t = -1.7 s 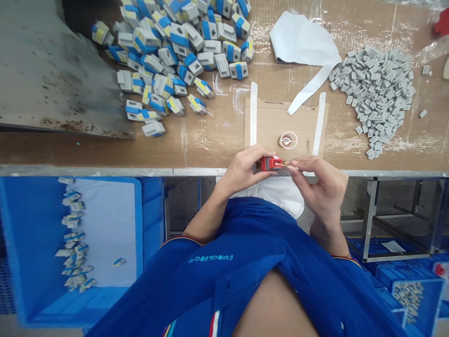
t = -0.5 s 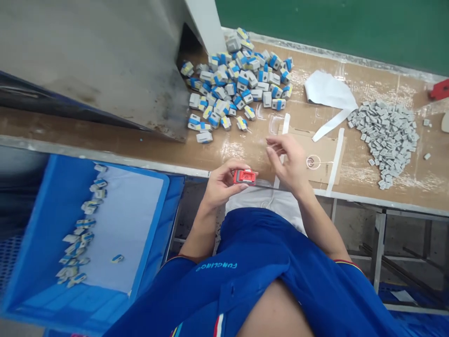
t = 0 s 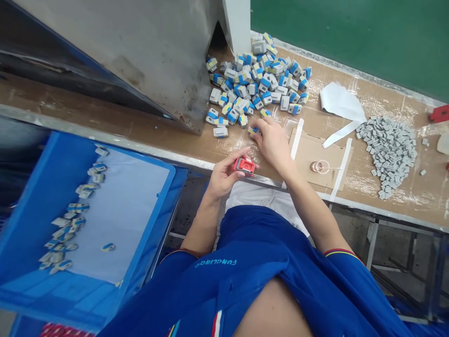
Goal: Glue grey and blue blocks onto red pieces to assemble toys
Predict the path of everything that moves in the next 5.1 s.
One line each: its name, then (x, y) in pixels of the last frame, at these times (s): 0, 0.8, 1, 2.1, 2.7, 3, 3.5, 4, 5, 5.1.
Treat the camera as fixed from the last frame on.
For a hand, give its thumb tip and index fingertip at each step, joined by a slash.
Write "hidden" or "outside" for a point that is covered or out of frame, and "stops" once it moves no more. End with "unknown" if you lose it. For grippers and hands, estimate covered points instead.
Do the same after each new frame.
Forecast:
red toy body piece: (245, 167) (289, 170) (293, 168) (302, 168) (316, 183) (317, 185) (318, 189) (312, 182) stops
grey, blue and yellow head block: (253, 132) (312, 172) (312, 173) (313, 169) (326, 171) (323, 173) (323, 178) (316, 171) stops
left hand: (244, 175)/(249, 150) (289, 178)/(298, 161) (295, 179)/(301, 159) (308, 182)/(309, 153) (319, 199)/(318, 166) (313, 203)/(330, 166) (318, 203)/(328, 172) (305, 193)/(313, 165) (305, 192)/(313, 163) (305, 192)/(310, 162)
right hand: (255, 134)/(249, 131) (311, 179)/(309, 165) (311, 181)/(310, 164) (308, 178)/(315, 166) (305, 188)/(331, 159) (304, 190)/(336, 159) (313, 195)/(331, 172) (312, 192)/(329, 164) (317, 193)/(322, 165) (318, 194)/(324, 166)

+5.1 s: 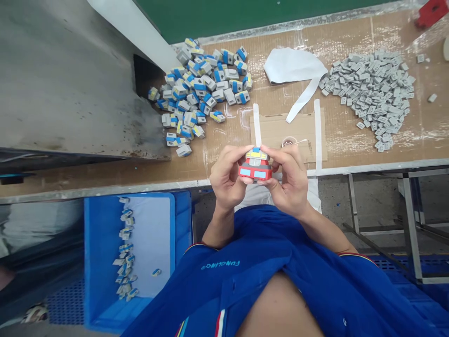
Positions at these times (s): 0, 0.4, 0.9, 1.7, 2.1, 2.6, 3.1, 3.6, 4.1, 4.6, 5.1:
red toy body piece: (255, 169) (241, 174) (233, 177) (236, 172) (241, 174) (242, 174) (242, 180) (245, 184) (248, 180) (246, 180) (244, 172)
grey, blue and yellow head block: (256, 155) (241, 160) (231, 162) (235, 158) (241, 159) (243, 160) (242, 164) (247, 168) (249, 165) (248, 164) (245, 159)
left hand: (251, 183)/(252, 148) (237, 187)/(240, 152) (227, 190)/(225, 155) (231, 186)/(232, 150) (238, 191)/(239, 151) (241, 193)/(244, 152) (242, 201)/(239, 156) (249, 207)/(247, 158) (251, 200)/(247, 156) (248, 202)/(246, 154) (250, 188)/(244, 148)
right hand: (262, 182)/(257, 149) (245, 184)/(240, 153) (236, 183)/(226, 155) (239, 181)/(233, 151) (244, 181)/(240, 152) (247, 183)/(243, 151) (249, 188)/(242, 153) (256, 188)/(250, 159) (259, 186)/(254, 154) (255, 189)/(251, 153) (253, 181)/(248, 151)

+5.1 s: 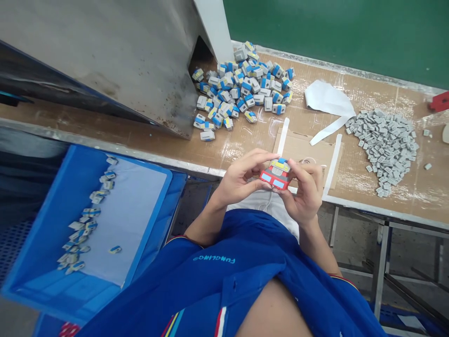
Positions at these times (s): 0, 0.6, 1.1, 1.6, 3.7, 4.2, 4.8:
red toy body piece: (275, 177) (279, 177) (262, 168) (269, 145) hidden hidden hidden
grey, blue and yellow head block: (280, 166) (282, 165) (265, 153) (276, 129) hidden hidden hidden
left hand: (274, 193)/(283, 156) (278, 194)/(283, 159) (254, 160)/(272, 153) (256, 125)/(277, 137) unknown
right hand: (277, 187)/(291, 161) (277, 187)/(288, 158) (270, 183)/(288, 150) (351, 180)/(349, 177) (349, 175)/(343, 167) (350, 176)/(346, 169) (342, 183)/(336, 179)

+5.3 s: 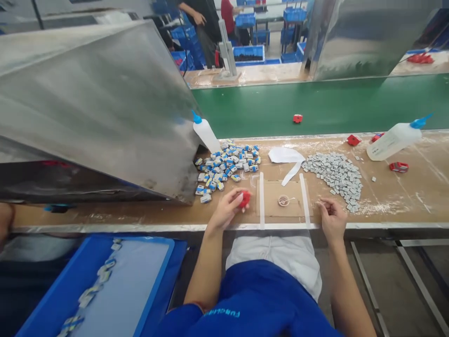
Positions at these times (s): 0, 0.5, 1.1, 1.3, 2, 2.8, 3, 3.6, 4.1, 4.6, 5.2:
thin glue applicator stick: (290, 200) (290, 200) (292, 200) (290, 200) (287, 198) (292, 197) (293, 198) (280, 202) (275, 202) stops
red toy body piece: (245, 198) (260, 195) (268, 207) (269, 209) (265, 205) stops
left hand: (245, 196)/(247, 192) (266, 203)/(262, 187) (271, 214)/(272, 201) (273, 217)/(272, 203) (266, 213)/(267, 194) (266, 209)/(269, 196) (268, 210)/(270, 196) (270, 211)/(271, 201) stops
right hand: (319, 202)/(319, 201) (315, 203)/(324, 209) (294, 200)/(296, 198) (291, 197)/(291, 200) (288, 194)/(290, 197) (296, 190)/(300, 198) (298, 191)/(302, 198) (284, 201)/(286, 203) (280, 202)/(281, 203) (277, 204)/(278, 208) (276, 204)/(278, 209)

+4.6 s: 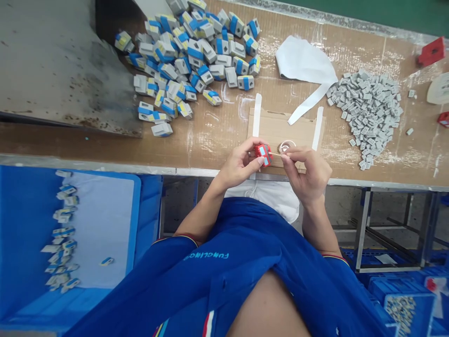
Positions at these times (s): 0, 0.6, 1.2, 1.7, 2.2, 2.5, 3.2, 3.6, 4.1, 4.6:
thin glue applicator stick: (276, 154) (276, 156) (299, 149) (293, 153) stops
small flat grey piece: hidden hidden hidden hidden hidden (338, 127) (270, 161) stops
left hand: (267, 161)/(268, 148) (267, 162)/(268, 149) (260, 161)/(266, 145) (258, 158)/(264, 141) (260, 160)/(266, 144) (261, 162)/(267, 145) (265, 172)/(269, 151) stops
right hand: (281, 157)/(283, 164) (280, 158)/(281, 166) (312, 148)/(311, 152) (340, 126)/(335, 124) (338, 118)/(335, 120) (339, 126)/(337, 130) (273, 163)/(269, 166) (272, 162)/(269, 165) (270, 162)/(264, 168) (270, 165)/(263, 165)

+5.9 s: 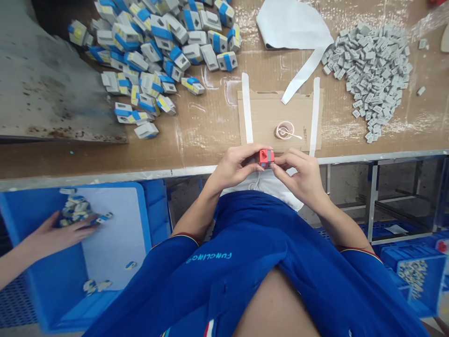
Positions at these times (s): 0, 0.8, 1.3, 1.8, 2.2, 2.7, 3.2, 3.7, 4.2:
right hand: (272, 164)/(270, 170) (271, 166)/(275, 174) (269, 167)/(271, 173) (270, 168)/(273, 176) (267, 167)/(269, 173) (268, 168)/(270, 172) (267, 168)/(269, 176) (263, 171)/(272, 179) (264, 166)/(268, 173)

